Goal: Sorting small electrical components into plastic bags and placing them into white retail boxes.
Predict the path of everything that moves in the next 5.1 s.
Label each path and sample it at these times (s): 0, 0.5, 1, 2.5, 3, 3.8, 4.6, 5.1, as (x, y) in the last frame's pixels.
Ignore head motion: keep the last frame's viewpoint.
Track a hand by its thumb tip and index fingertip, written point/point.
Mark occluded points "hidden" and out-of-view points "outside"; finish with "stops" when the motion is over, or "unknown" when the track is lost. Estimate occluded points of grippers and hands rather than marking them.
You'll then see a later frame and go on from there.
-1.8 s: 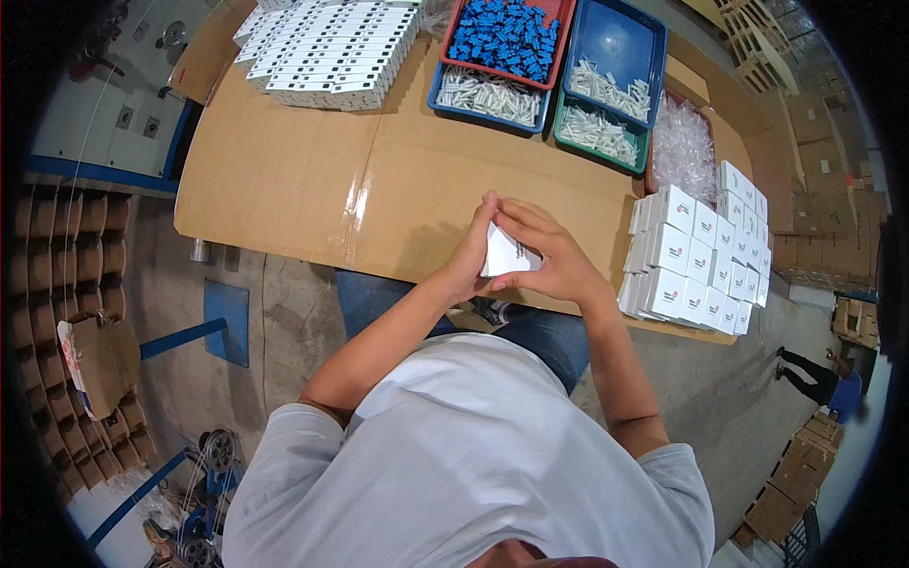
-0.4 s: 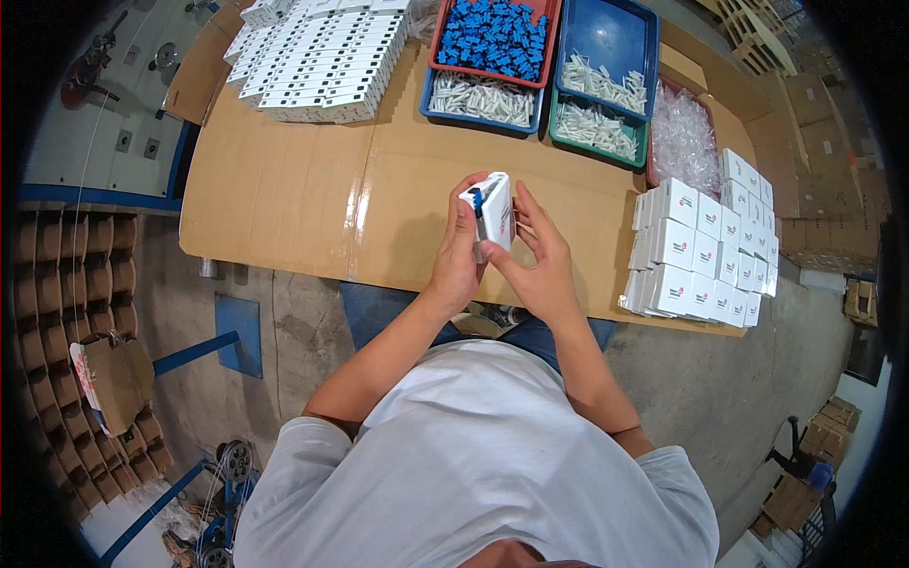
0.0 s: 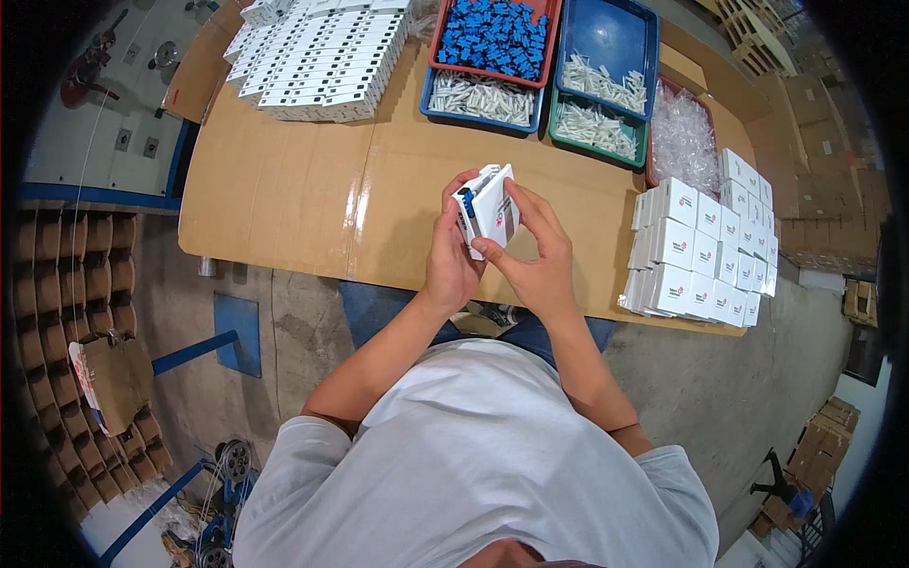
white square box with blue connector: (487, 212) (484, 211) (485, 214) (519, 230) (491, 208) (511, 246) outside outside
left hand: (447, 195)/(477, 171) (450, 202)/(478, 176) (479, 218)/(476, 189) (513, 238)/(515, 218) (495, 221)/(488, 198) (371, 235)/(366, 222) (360, 212)/(326, 204) (365, 214)/(331, 207)
right hand: (484, 243)/(509, 183) (474, 252)/(500, 191) (492, 247)/(504, 189) (579, 181)/(543, 209) (545, 197)/(545, 196) (524, 244)/(535, 216) outside outside

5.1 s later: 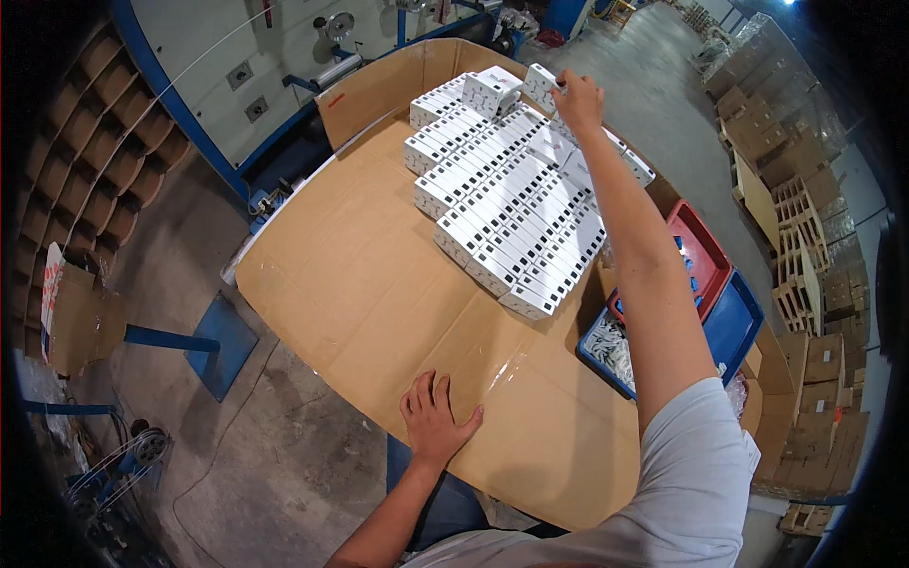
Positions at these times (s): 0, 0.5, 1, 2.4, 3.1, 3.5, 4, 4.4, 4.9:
white square box with logo: (547, 143) (547, 143) (547, 143) (542, 110) (497, 72) (527, 82) (536, 100) stops
white square box with logo: (577, 166) (577, 166) hidden hidden hidden hidden (580, 166) (580, 146) (571, 142)
right hand: (553, 91)/(559, 81) (550, 100)/(555, 91) (548, 106)/(551, 88) (547, 118)/(550, 107) (502, 79)/(504, 70) (524, 75)/(523, 68) (577, 185)/(583, 163) (595, 139)/(582, 138) (571, 150)/(585, 138)

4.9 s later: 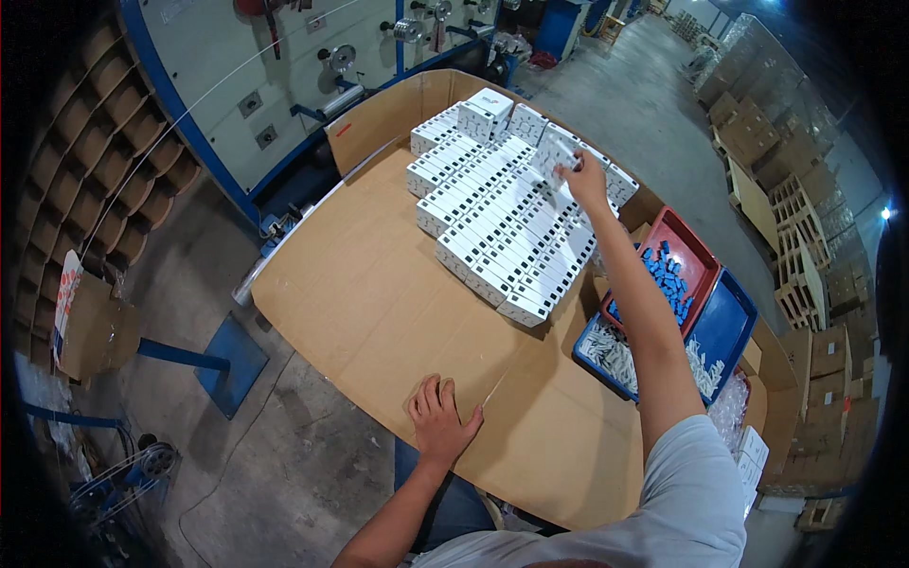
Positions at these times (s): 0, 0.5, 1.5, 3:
white square box with logo: (557, 160) (535, 135) (551, 140) (551, 140)
right hand: (557, 168)/(570, 156) (529, 128)/(537, 115) (571, 143)/(573, 134) (565, 144)/(571, 135)

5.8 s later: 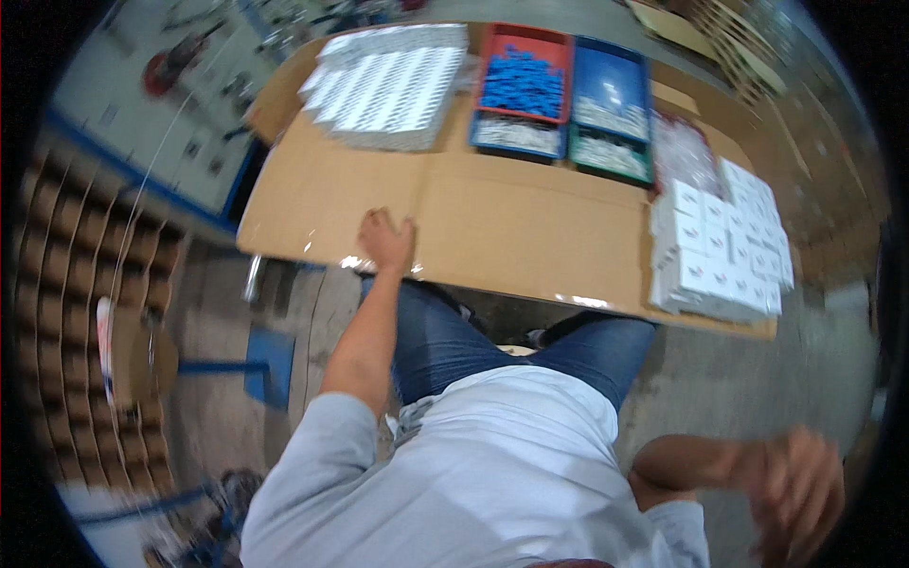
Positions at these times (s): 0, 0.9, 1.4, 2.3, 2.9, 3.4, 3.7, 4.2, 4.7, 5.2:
white plastic box body: hidden (778, 260) (767, 237) (769, 243) (787, 246) (765, 289) (686, 265) (586, 241) (577, 242) (576, 241)
left hand: (404, 222)/(381, 212) (360, 223)/(346, 223) unknown
right hand: (806, 529)/(796, 540) (788, 266)/(789, 266) (772, 240)/(776, 253) (782, 243)/(778, 257) (799, 250)/(790, 256) (789, 268)/(776, 258) (708, 232)/(690, 225) (610, 228)/(612, 211) (570, 264)/(583, 215) (577, 265)/(583, 219)

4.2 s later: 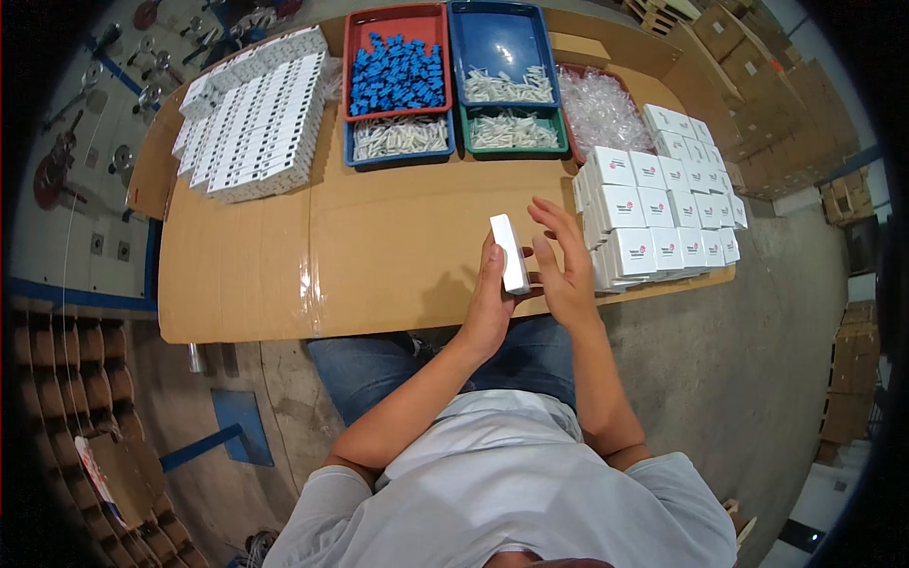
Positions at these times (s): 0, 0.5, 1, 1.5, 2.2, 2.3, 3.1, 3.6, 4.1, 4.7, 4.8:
white plastic box body: (508, 254) (495, 265) (494, 264) (485, 268) (483, 276) (484, 280) (480, 277) (467, 279) (462, 278) stops
left hand: (492, 246)/(518, 236) (490, 253)/(514, 255) (492, 258)/(512, 254) (478, 262)/(501, 261) (495, 292)/(458, 224) (483, 282)/(452, 220) (470, 264)/(497, 263) (461, 263)/(477, 253) (448, 253)/(485, 253) (446, 260)/(476, 254) (449, 260)/(471, 248)
right hand: (534, 241)/(534, 215) (489, 306)/(497, 235) (497, 307)/(497, 239) (492, 306)/(491, 246) (498, 268)/(478, 237) (497, 266)/(480, 237) (487, 294)/(485, 250) (485, 284)/(480, 237) (473, 316)/(474, 246) (486, 306)/(473, 249) (479, 303)/(470, 248)

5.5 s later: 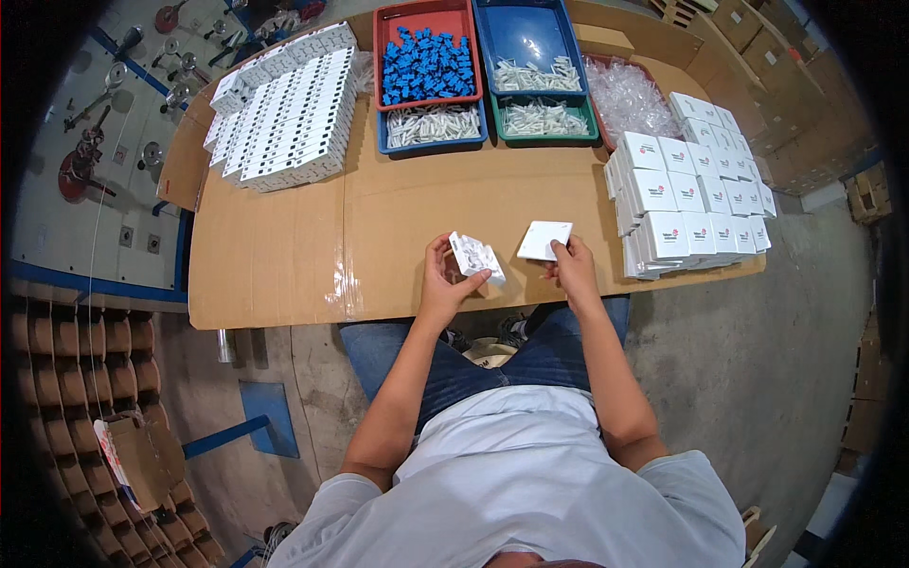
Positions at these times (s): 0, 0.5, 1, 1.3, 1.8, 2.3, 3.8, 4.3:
white plastic box body: (474, 258) (468, 236) (466, 229) stops
flat white square cover plate: (544, 240) (529, 227) stops
small clear plastic bag: hidden hidden hidden hidden hidden (651, 114) (500, 237) (499, 233)
left hand: (487, 272)/(457, 234) (479, 261)/(440, 220) (481, 257)/(436, 214) (480, 255)/(435, 214) (479, 255)/(435, 215) (455, 239)/(425, 219) (485, 240)/(486, 242) (507, 253)/(499, 250)
right hand: (553, 236)/(545, 247) (526, 247)/(532, 229) (560, 224)/(564, 212) (666, 119)/(664, 114) (657, 123)/(657, 122) (658, 122)/(657, 112) (539, 242)/(528, 242) (517, 254)/(514, 246)

